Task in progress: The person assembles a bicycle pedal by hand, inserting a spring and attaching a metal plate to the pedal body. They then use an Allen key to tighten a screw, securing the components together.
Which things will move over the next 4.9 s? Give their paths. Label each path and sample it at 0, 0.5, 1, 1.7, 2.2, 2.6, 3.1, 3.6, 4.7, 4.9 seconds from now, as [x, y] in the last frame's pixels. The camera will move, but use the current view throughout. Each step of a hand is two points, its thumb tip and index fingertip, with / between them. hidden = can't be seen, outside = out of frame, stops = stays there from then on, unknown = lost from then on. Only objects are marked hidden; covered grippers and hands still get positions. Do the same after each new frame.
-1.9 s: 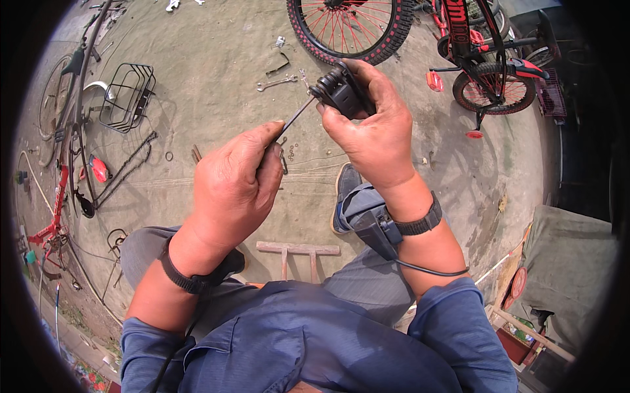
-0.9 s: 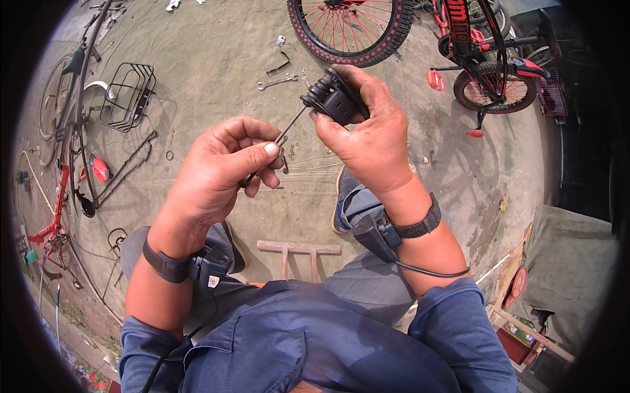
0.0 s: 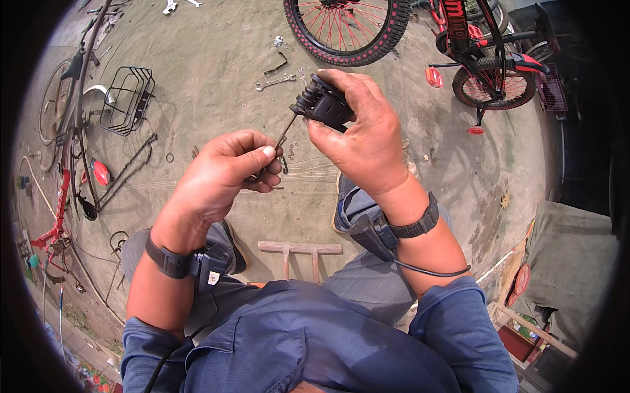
black multi-tool assembly: [323, 104] [323, 113] [323, 115] [319, 121] [321, 121] [320, 123] [321, 120] [319, 116] [283, 139] [285, 137]
Allen key: [278, 145] [288, 172] [289, 176] [290, 182] [292, 182] [291, 183] [290, 181] [281, 173] [248, 128] [249, 128]
left hand: [270, 148]/[278, 152] [288, 171]/[295, 174] [292, 181]/[288, 186] [294, 185]/[298, 188] [298, 185]/[299, 183] [297, 184]/[293, 184] [299, 180]/[292, 178] [292, 172]/[283, 179] [264, 131]/[267, 121] [266, 133]/[268, 120]
right hand: [318, 121]/[326, 76] [322, 132]/[320, 86] [322, 136]/[319, 87] [320, 141]/[312, 91] [323, 142]/[315, 94] [321, 144]/[312, 97] [322, 141]/[317, 93] [317, 132]/[318, 87] [292, 145]/[286, 113] [294, 145]/[288, 114]

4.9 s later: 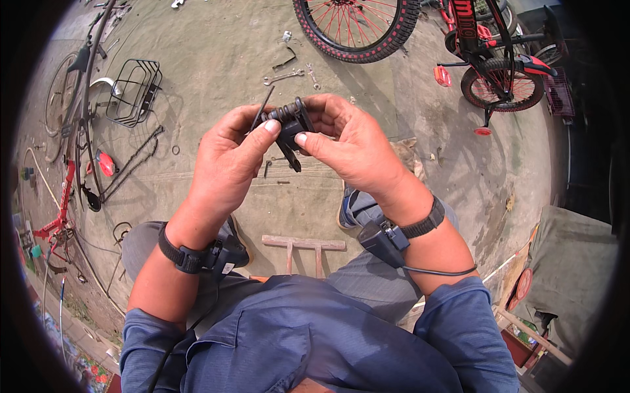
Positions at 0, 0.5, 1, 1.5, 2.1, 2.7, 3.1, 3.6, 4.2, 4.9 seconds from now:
black multi-tool assembly: [291, 130] [293, 130] [293, 129] [293, 130] [295, 135] [294, 140] [293, 138] [292, 139] [291, 145] [288, 148]
left hand: [273, 124]/[275, 113] [274, 123]/[276, 114] [274, 123]/[277, 117] [274, 123]/[277, 117] [270, 124]/[279, 116] [273, 126]/[281, 120] [272, 125]/[277, 122] [276, 126]/[278, 122] [272, 122]/[276, 127] [270, 124]/[274, 132]

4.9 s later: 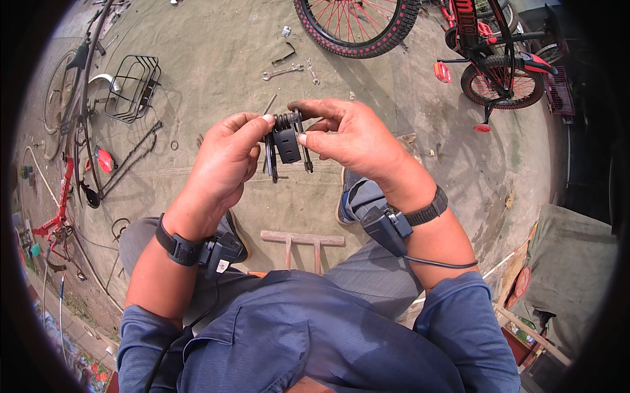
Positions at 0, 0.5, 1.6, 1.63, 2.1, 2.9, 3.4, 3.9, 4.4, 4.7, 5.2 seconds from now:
black multi-tool assembly: [286, 141] [291, 140] [296, 144] [296, 144] [299, 147] [297, 146] [301, 148] [298, 147] stops
left hand: [268, 117]/[273, 125] [271, 119]/[274, 127] [276, 119]/[278, 126] [277, 119]/[279, 126] [279, 120]/[281, 128] [274, 119]/[280, 128] [281, 123]/[283, 131] [278, 122]/[282, 131] [275, 120]/[281, 129] [278, 121]/[279, 128] [280, 124]/[280, 124]
right hand: [305, 140]/[295, 108] [304, 136]/[294, 103] [309, 138]/[296, 115] [309, 138]/[296, 116] [311, 138]/[295, 117] [310, 135]/[294, 115] stops

